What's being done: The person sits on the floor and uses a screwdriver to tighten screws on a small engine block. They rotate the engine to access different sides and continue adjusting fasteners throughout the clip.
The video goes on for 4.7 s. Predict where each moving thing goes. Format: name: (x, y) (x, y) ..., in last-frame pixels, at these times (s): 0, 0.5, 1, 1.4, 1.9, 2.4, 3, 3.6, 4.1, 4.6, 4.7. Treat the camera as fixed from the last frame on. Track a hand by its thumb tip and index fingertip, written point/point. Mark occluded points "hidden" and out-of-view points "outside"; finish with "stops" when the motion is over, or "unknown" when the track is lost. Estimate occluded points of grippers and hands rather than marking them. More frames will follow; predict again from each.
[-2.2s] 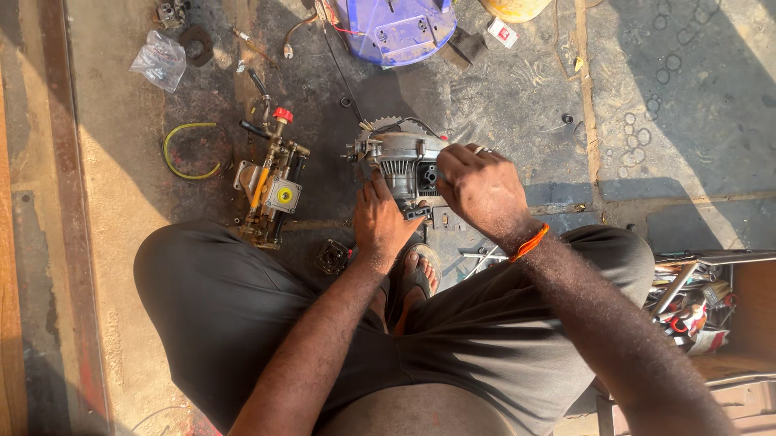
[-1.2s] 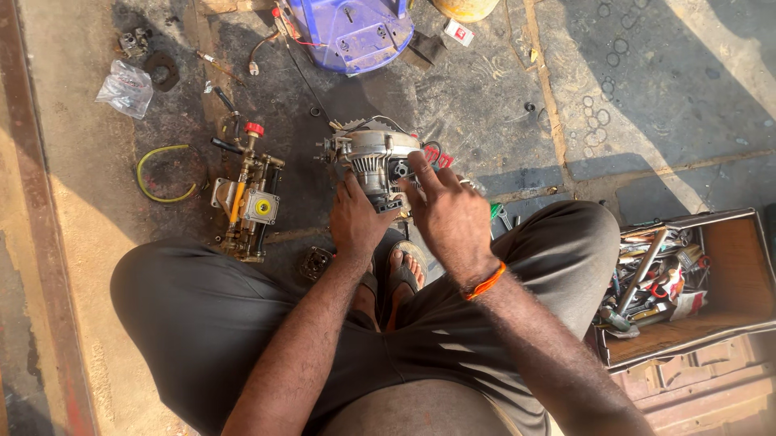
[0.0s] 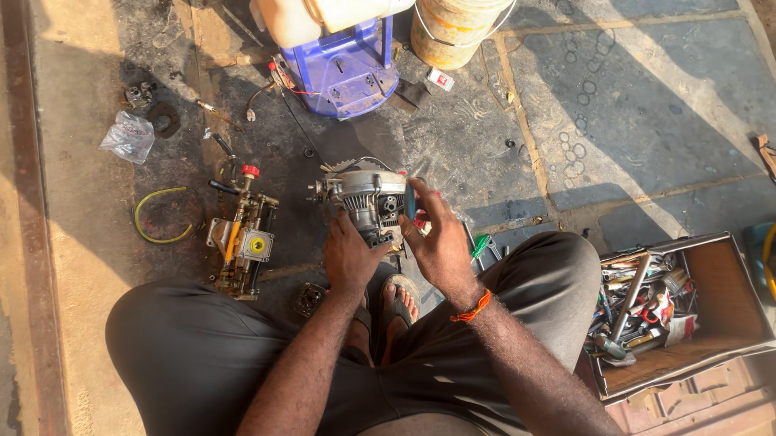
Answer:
right hand: (403, 222)/(413, 183) (411, 212)/(423, 178) (417, 208)/(399, 203) (394, 219)/(426, 187) (418, 200)/(419, 182) (415, 206)/(409, 189) (413, 215)/(398, 203) (412, 216)/(405, 188) (404, 220)/(403, 203) (407, 222)/(394, 211) (396, 223)/(394, 206)

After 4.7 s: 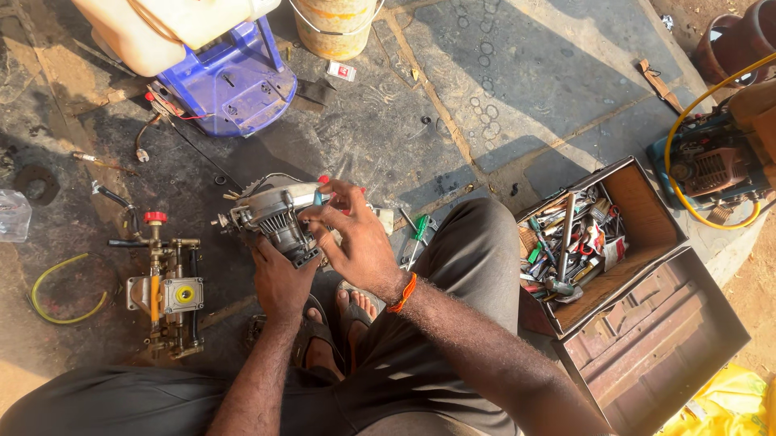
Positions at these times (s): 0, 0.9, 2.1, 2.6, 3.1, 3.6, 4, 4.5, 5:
teal T-handle screwdriver: (319, 200) hidden (320, 208) (316, 211) (318, 210) (326, 199) (341, 181) (336, 179) (310, 183)
right hand: (314, 235)/(306, 219) (311, 233)/(306, 200) (327, 225)/(308, 222) (303, 239)/(318, 181) (320, 224)/(301, 200) (330, 215)/(311, 196) (334, 188)/(331, 168) (330, 185)/(326, 164) (304, 181)/(322, 178)

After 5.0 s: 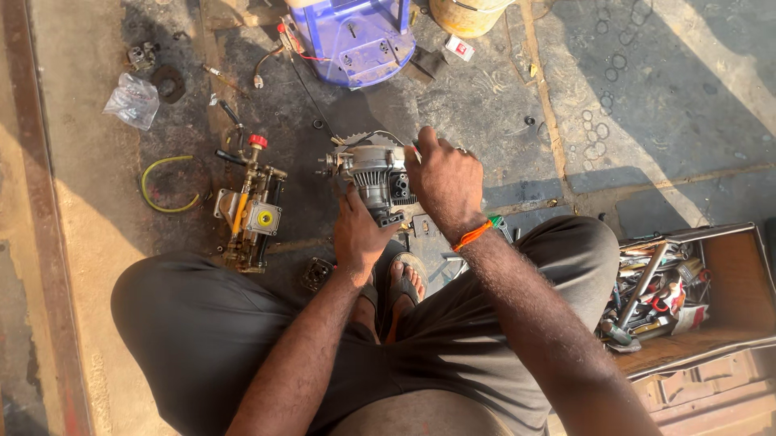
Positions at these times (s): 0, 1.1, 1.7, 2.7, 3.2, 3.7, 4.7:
teal T-handle screwdriver: (413, 150) hidden (426, 159) (434, 156) (435, 153) (429, 157) (444, 161)
right hand: (409, 147)/(426, 148) (415, 164)/(421, 151) (406, 183)/(419, 132) (416, 154)/(437, 154) (435, 171)/(443, 138) (430, 157)/(430, 139) (425, 168)/(453, 141)

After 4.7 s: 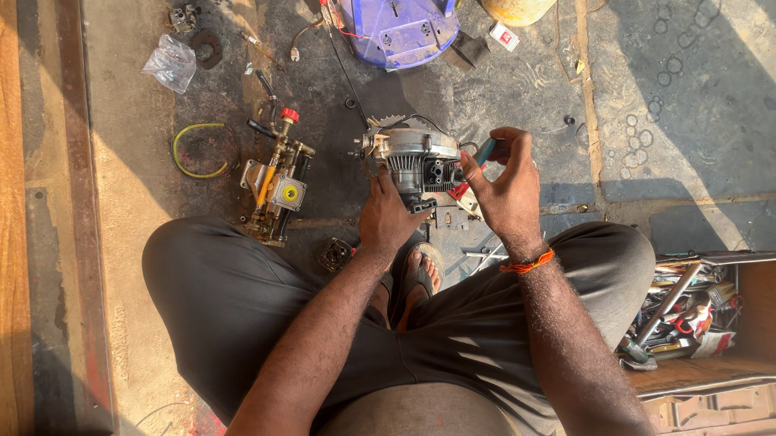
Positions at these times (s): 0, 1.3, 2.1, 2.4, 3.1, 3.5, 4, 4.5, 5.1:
right hand: (462, 158)/(494, 133) (475, 155)/(467, 138) (469, 160)/(485, 119) (489, 159)/(474, 153) (480, 153)/(468, 142) (480, 158)/(477, 126) (475, 156)/(466, 148) (461, 163)/(484, 119) (465, 162)/(466, 150)

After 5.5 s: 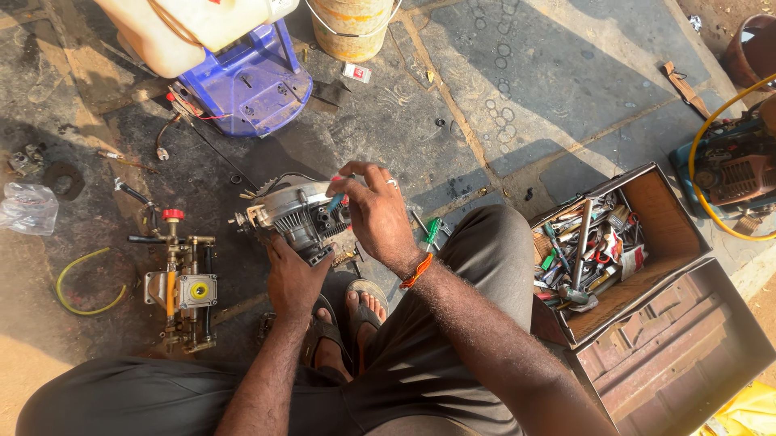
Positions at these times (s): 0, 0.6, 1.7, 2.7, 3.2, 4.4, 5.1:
teal T-handle screwdriver: (336, 202) (339, 183) (339, 195) (343, 186) (339, 189) stops
right hand: (353, 201)/(332, 189) (346, 195)/(331, 170) (337, 193)/(334, 183) (345, 199)/(338, 169) (348, 193)/(333, 188) (353, 190)/(336, 189) (354, 187)/(337, 178)

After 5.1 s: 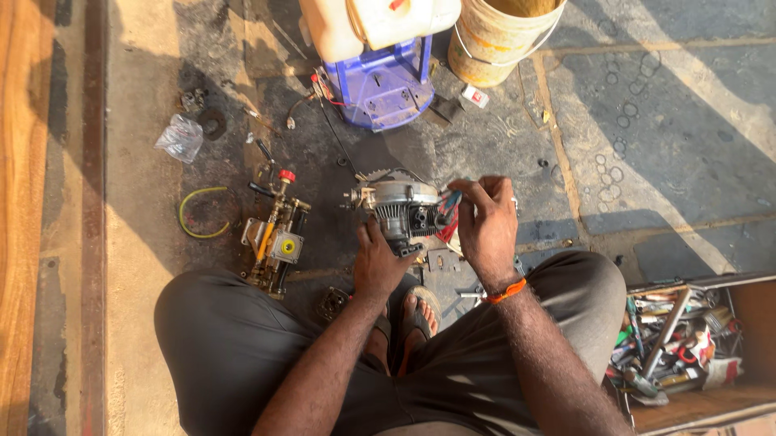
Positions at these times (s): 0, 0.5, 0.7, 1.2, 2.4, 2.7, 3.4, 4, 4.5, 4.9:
teal T-handle screwdriver: (451, 201) (447, 199) (448, 192) (446, 186) (456, 193) (445, 199) (450, 196) (451, 202) (449, 208) (448, 189)
left hand: (418, 255)/(369, 218) (420, 249)/(385, 200) (417, 230)/(389, 201) (395, 225)/(373, 211) (401, 239)/(378, 224) (400, 239)/(377, 224) (400, 239)/(378, 223) (411, 240)/(404, 224) stops
right hand: (465, 200)/(452, 187) (460, 200)/(445, 190) (457, 196)/(450, 184) (460, 203)/(452, 172) (445, 201)/(447, 188) (458, 199)/(448, 189) (461, 197)/(452, 183) (459, 200)/(449, 188) (463, 197)/(456, 195) (449, 204)/(457, 177)

